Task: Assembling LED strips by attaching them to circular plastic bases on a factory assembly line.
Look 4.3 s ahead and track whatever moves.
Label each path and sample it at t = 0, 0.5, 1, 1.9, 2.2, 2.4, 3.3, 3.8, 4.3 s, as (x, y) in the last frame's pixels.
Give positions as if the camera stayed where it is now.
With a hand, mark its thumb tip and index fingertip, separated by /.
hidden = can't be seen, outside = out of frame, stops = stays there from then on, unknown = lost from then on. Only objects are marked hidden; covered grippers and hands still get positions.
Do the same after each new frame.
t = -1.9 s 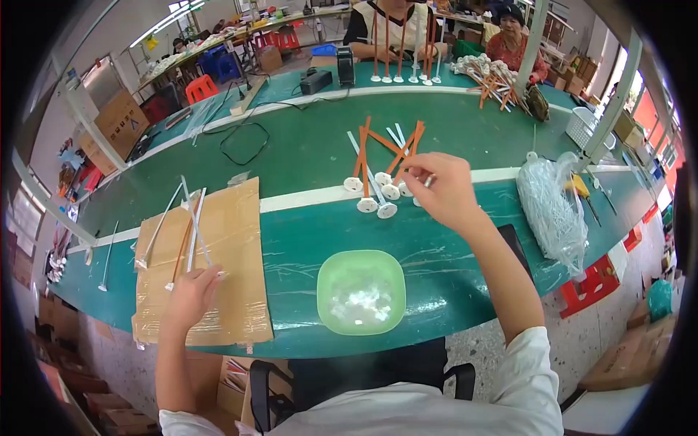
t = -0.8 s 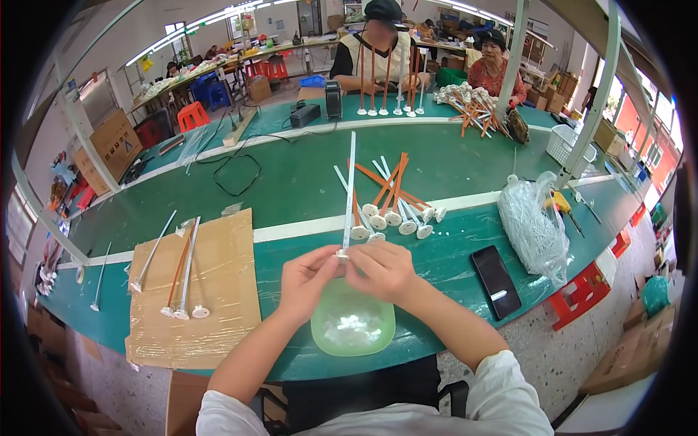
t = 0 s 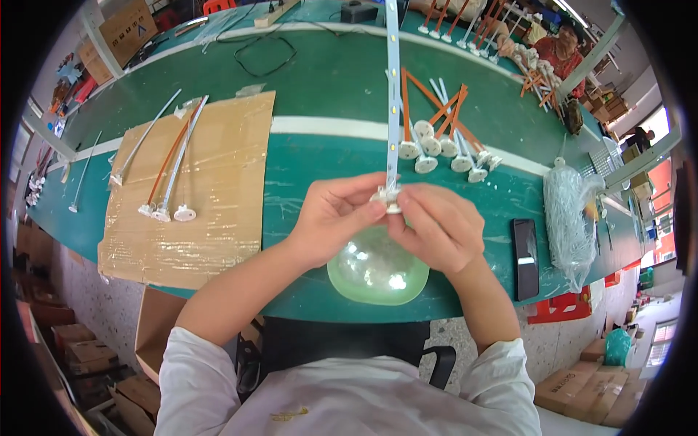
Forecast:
white LED strip with orange back and round base: (394, 96) (386, 113) (355, 98) (327, 124) (324, 128) (319, 127) (331, 127) (326, 116) (301, 112)
left hand: (376, 203)/(392, 175) (371, 187)/(386, 163) (338, 140)/(360, 137) (348, 152)/(368, 146) (354, 163)/(372, 153) (346, 161)/(368, 146) (349, 170)/(369, 152) (337, 186)/(356, 162) (335, 188)/(354, 157)
right hand: (398, 204)/(402, 196) (397, 190)/(396, 180) (382, 272)/(374, 259) (379, 225)/(380, 223) (383, 194)/(379, 192) (396, 181)/(389, 175) (372, 217)/(400, 190) (361, 235)/(368, 220) (357, 214)/(356, 207)

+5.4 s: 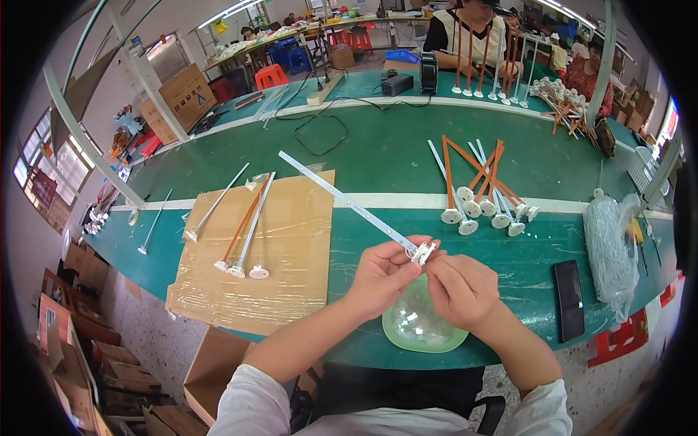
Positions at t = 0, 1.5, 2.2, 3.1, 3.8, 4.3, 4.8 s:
white LED strip with orange back and round base: (349, 203) (368, 204) (306, 171) (223, 199) (223, 216) (220, 222) (220, 222)
left hand: (414, 264)/(428, 236) (399, 251)/(415, 233) (315, 218)/(331, 210) (220, 250)/(223, 243) (205, 262)/(219, 254) (218, 152)/(233, 122) (254, 112)/(278, 50)
right hand: (435, 270)/(434, 265) (421, 267)/(424, 251) (417, 269)/(423, 265) (444, 243)/(447, 244) (450, 230)/(454, 230) (442, 240)/(447, 241) (435, 242)/(442, 245)

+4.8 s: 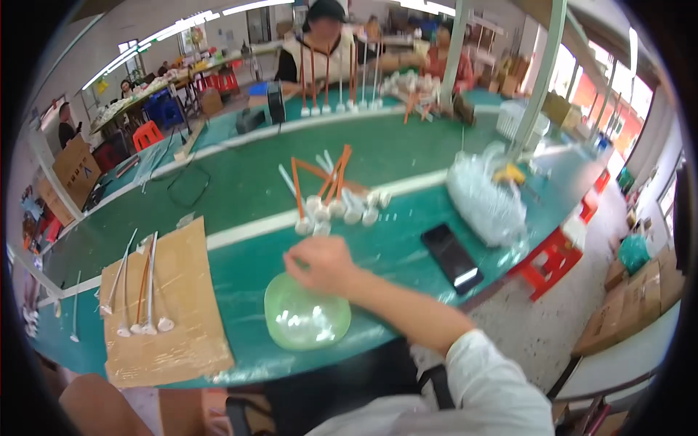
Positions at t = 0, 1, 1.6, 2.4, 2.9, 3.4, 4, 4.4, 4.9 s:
white LED strip with orange back and round base: (298, 193) (298, 193) (298, 193) (298, 193) (283, 196) (249, 208) (238, 220) (238, 210) (205, 209)
left hand: (107, 196)/(114, 149) (50, 307)/(31, 270) unknown
right hand: (287, 258)/(295, 259) (292, 276)/(296, 277) (296, 271)/(301, 272) (343, 199)/(346, 200) (294, 244)/(296, 237) (288, 267)/(289, 255) (286, 275)/(282, 266) (284, 273)/(280, 266) (300, 331)/(292, 318)

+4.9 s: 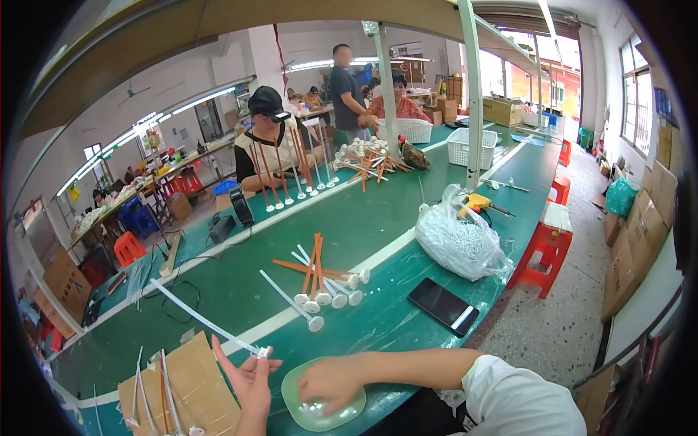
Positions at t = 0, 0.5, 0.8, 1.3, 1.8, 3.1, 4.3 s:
white LED strip with orange back and round base: (205, 320) (226, 323) (230, 330) (230, 336) (237, 341) (235, 352) (226, 349)
left hand: (264, 358)/(221, 339) (284, 366)/(287, 354) (285, 366)/(288, 356) (281, 365)/(284, 354) (267, 361)/(268, 347) (268, 367)/(270, 343) (279, 367)/(279, 347)
right hand: (324, 409)/(314, 399) (324, 408)/(319, 408) (322, 404)/(315, 402) (298, 384)/(294, 382) (305, 367)/(289, 360) (293, 364)/(288, 360) (295, 367)/(287, 363)

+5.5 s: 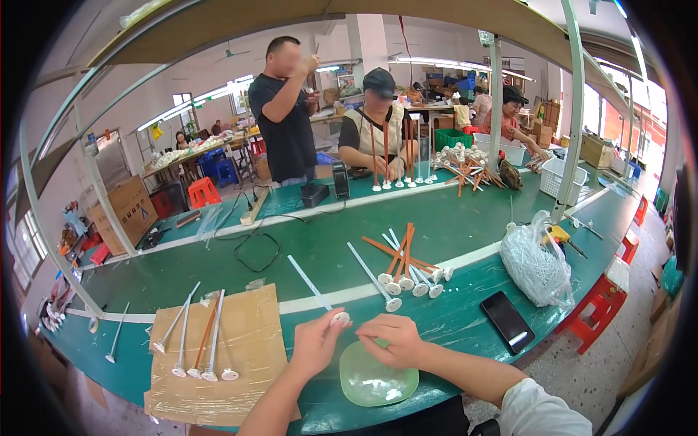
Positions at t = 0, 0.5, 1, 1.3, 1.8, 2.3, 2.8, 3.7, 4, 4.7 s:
white LED strip with orange back and round base: (314, 289) (252, 314) (228, 327) (226, 328) stops
white LED strip with round base: (370, 274) (370, 274) (370, 274) (370, 274) (370, 274) (370, 274) (370, 274) (336, 277) (356, 270) (330, 269)
left hand: (338, 323)/(342, 312) (265, 355)/(267, 352) (252, 369)/(246, 368) (258, 361)/(250, 350) (329, 314)/(329, 323) (337, 319)/(334, 330) (340, 320)/(335, 330) (357, 359)/(367, 339) (364, 366)/(375, 347) (356, 354)/(362, 331)
right hand: (366, 336)/(362, 332) (365, 340)/(362, 337) (365, 337)/(363, 334) (364, 339)/(363, 336) (371, 328)/(385, 330) (402, 295)/(405, 289) (402, 297)/(397, 288) (377, 333)/(373, 315) (367, 335)/(364, 336) (419, 272)/(418, 273)

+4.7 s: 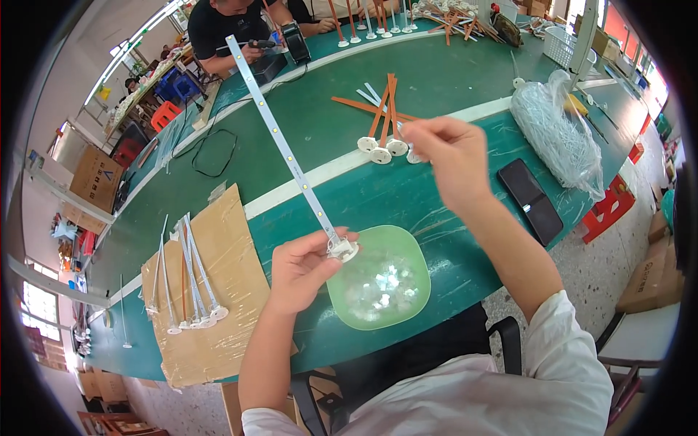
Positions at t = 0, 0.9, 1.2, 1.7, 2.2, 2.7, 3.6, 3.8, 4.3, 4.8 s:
white LED strip with round base: (284, 149) (306, 135) (335, 142) (355, 149) (346, 170) (360, 172) (349, 178) (347, 180) (364, 186) (375, 176)
left hand: (337, 262)/(340, 228) (366, 291)/(359, 239) (373, 296)/(366, 245) (374, 295)/(367, 253) (377, 305)/(372, 255) (367, 315)/(367, 258) (360, 319)/(366, 267) (354, 322)/(362, 267) (358, 325)/(365, 267) (376, 295)/(367, 254)
right hand: (407, 132)/(405, 133) (391, 262)/(388, 256) (369, 274)/(368, 258) (375, 273)/(371, 266) (378, 283)/(378, 277) (381, 289)/(380, 285) (384, 287)/(385, 268) (392, 284)/(388, 276) (381, 298)/(379, 290) (380, 278)/(384, 267)

